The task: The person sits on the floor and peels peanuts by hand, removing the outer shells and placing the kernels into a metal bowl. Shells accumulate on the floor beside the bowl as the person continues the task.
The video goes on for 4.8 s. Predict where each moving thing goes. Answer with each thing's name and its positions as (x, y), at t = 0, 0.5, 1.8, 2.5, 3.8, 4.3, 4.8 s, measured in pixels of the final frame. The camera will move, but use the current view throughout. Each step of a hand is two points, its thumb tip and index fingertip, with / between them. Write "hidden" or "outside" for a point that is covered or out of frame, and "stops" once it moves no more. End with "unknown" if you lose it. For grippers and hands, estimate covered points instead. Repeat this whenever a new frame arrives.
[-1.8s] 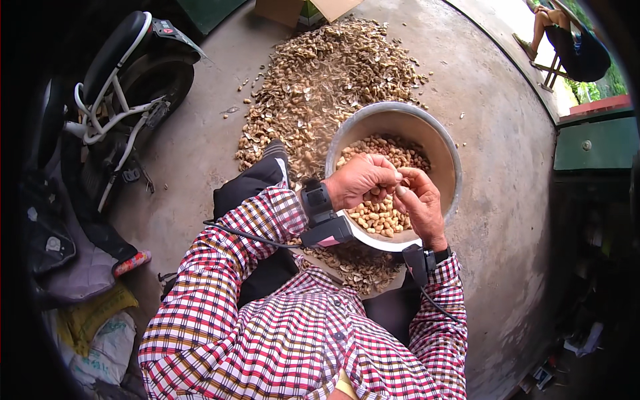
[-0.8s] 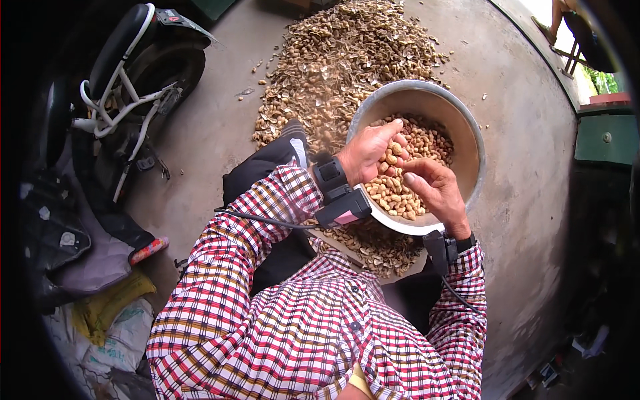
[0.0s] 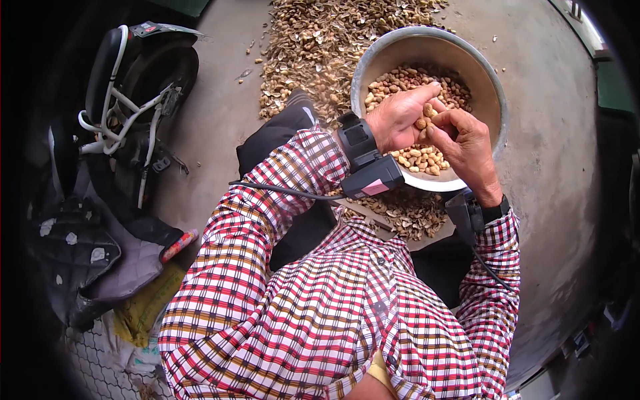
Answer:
handful of unshelled peanuts: (422, 122) (430, 130) (416, 110) (413, 105) (421, 129) (422, 105) (422, 104)
peanut pod: (430, 112) (456, 112) (444, 117) (439, 109) (448, 112) (450, 107) (452, 118)
left hand: (434, 86)/(447, 110) (449, 106)/(447, 108) (435, 120)/(437, 116) (433, 110)/(431, 110) (441, 110)/(438, 110) (442, 109)/(439, 108) (442, 118)/(448, 109)
right hand: (434, 131)/(441, 131) (455, 120)/(461, 121) (438, 121)/(435, 127) (445, 106)/(438, 123) (456, 98)/(452, 118) (459, 94)/(449, 108) (461, 100)/(458, 104)

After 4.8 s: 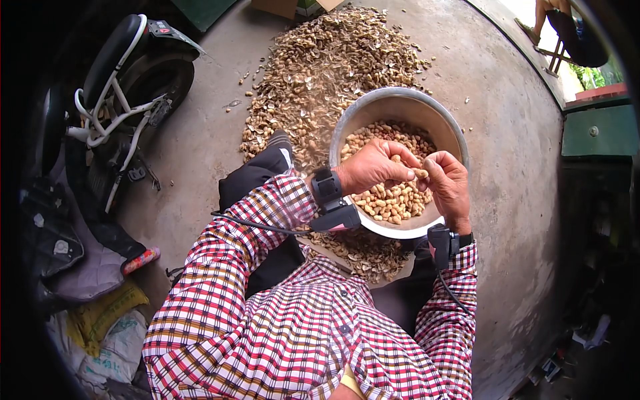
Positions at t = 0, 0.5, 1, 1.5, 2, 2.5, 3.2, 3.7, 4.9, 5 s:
left hand: (412, 174)/(417, 167) (412, 176)/(419, 169) (410, 160)/(408, 159) (409, 161)/(410, 161) (410, 164)/(414, 161) (411, 166)/(416, 161) (412, 166)/(415, 161) (410, 163)/(408, 160) (411, 168)/(416, 159) (411, 171)/(416, 163)
right hand: (429, 159)/(426, 162) (425, 169)/(423, 166) (424, 165)/(421, 162) (419, 175)/(419, 164) (419, 174)/(420, 160) (423, 173)/(422, 163) (426, 169)/(421, 161) (419, 159)/(414, 159) (414, 174)/(414, 165) (415, 175)/(414, 168)

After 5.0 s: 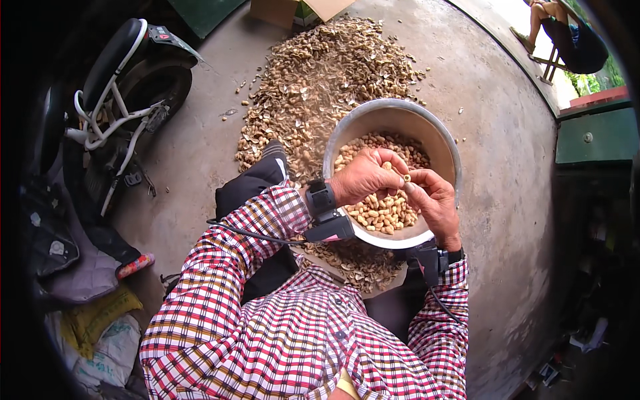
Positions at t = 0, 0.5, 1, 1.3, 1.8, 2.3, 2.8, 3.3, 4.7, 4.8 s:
handful of unshelled peanuts: (386, 167) (392, 176) (396, 176) (383, 194) (373, 177) (376, 181) (376, 183) hidden hidden hidden
peanut pod: (406, 178) (405, 189) (414, 188) (407, 192) (387, 208) hidden hidden hidden hidden hidden
peanut pod: hidden hidden hidden hidden hidden (385, 175) (402, 176) (404, 181) (423, 191) (423, 190)
left hand: (403, 183)/(408, 174) (406, 192)/(406, 186) (411, 187)/(409, 182) (402, 187)/(400, 187) (381, 150)/(385, 169) (384, 160)/(387, 177) (397, 169)/(393, 170) (400, 182)/(400, 181) (424, 195)/(417, 187) (424, 195)/(418, 188)
right hand: (406, 186)/(405, 180) (407, 193)/(405, 188) (417, 190)/(413, 186) (409, 193)/(405, 190) (385, 211)/(383, 209) (383, 189)/(385, 179) (404, 174)/(400, 181) (409, 175)/(403, 185) (430, 181)/(414, 196) (431, 180)/(414, 196)

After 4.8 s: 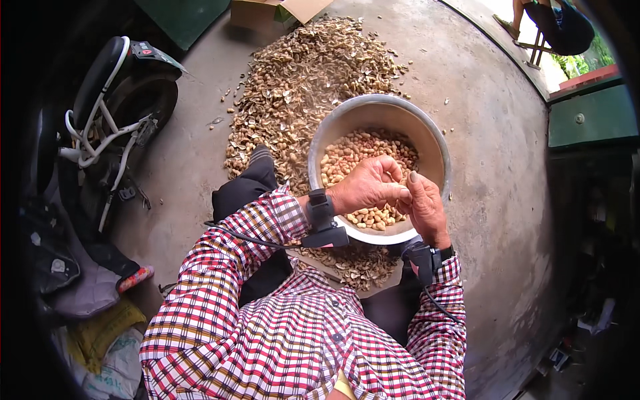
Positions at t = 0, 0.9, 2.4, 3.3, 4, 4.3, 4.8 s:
peanut pod: (408, 185) (402, 171) (398, 173) (425, 184) (413, 179) (386, 175) (384, 173)
left hand: (409, 190)/(402, 183) (397, 171)/(397, 175) (390, 167)/(389, 171) (390, 169)/(389, 166) (386, 166)/(383, 165) stops
right hand: (415, 175)/(400, 192) (407, 165)/(400, 182) (409, 165)/(397, 179) (431, 171)/(420, 185) (420, 171)/(412, 174) (390, 176)/(384, 173) (383, 175)/(383, 177)

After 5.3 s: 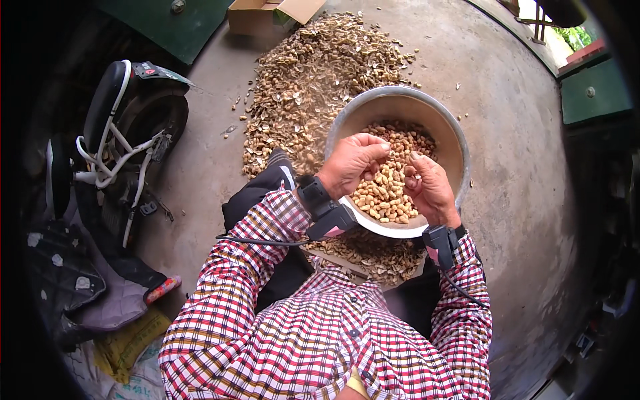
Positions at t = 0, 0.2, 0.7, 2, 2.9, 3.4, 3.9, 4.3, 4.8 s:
peanut pod: (412, 158) (393, 160) (396, 159) (404, 177) (403, 177) (416, 162) (404, 168) (404, 170) hidden
left hand: (388, 146)/(386, 145) (390, 151)/(389, 151) (395, 154)/(390, 161) (399, 171)/(398, 170) (395, 171)/(396, 172) (395, 160)/(390, 162) (397, 166)/(395, 168) (398, 161)/(394, 171) (386, 148)/(385, 154)
right hand: (413, 155)/(410, 161) (397, 158)/(393, 169) (395, 164)/(390, 177) (398, 179)/(408, 184) (396, 186)/(395, 186) (421, 160)/(413, 160) (404, 172)/(403, 165) (403, 176)/(400, 172) (393, 216)/(393, 206)

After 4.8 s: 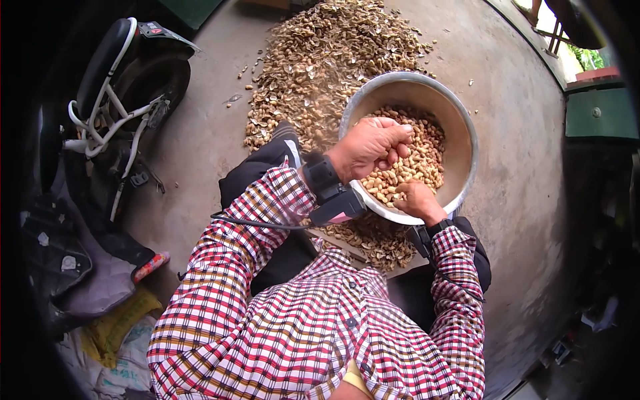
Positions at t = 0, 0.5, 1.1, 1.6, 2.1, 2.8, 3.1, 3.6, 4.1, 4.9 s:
peanut pod: hidden hidden (411, 166) (416, 179) (407, 170) (405, 160) (408, 161) (410, 159) (432, 166) (419, 158)
left hand: (411, 130)/(408, 137) (386, 104)/(386, 117) (402, 133)/(401, 137) (407, 178)/(409, 174) (401, 183)/(406, 179) (400, 172)/(398, 169) (404, 160)/(402, 160) (404, 154)/(403, 157) (406, 146)/(406, 147) (415, 163)/(414, 166)
right hand: (399, 202)/(399, 192) (391, 188)/(392, 184) (412, 170)/(407, 167) (422, 182)/(414, 183) (412, 170)/(410, 173) (409, 161)/(402, 169) (418, 157)/(407, 165) (429, 156)/(415, 157) (447, 160)/(437, 152) (430, 157)/(426, 152)

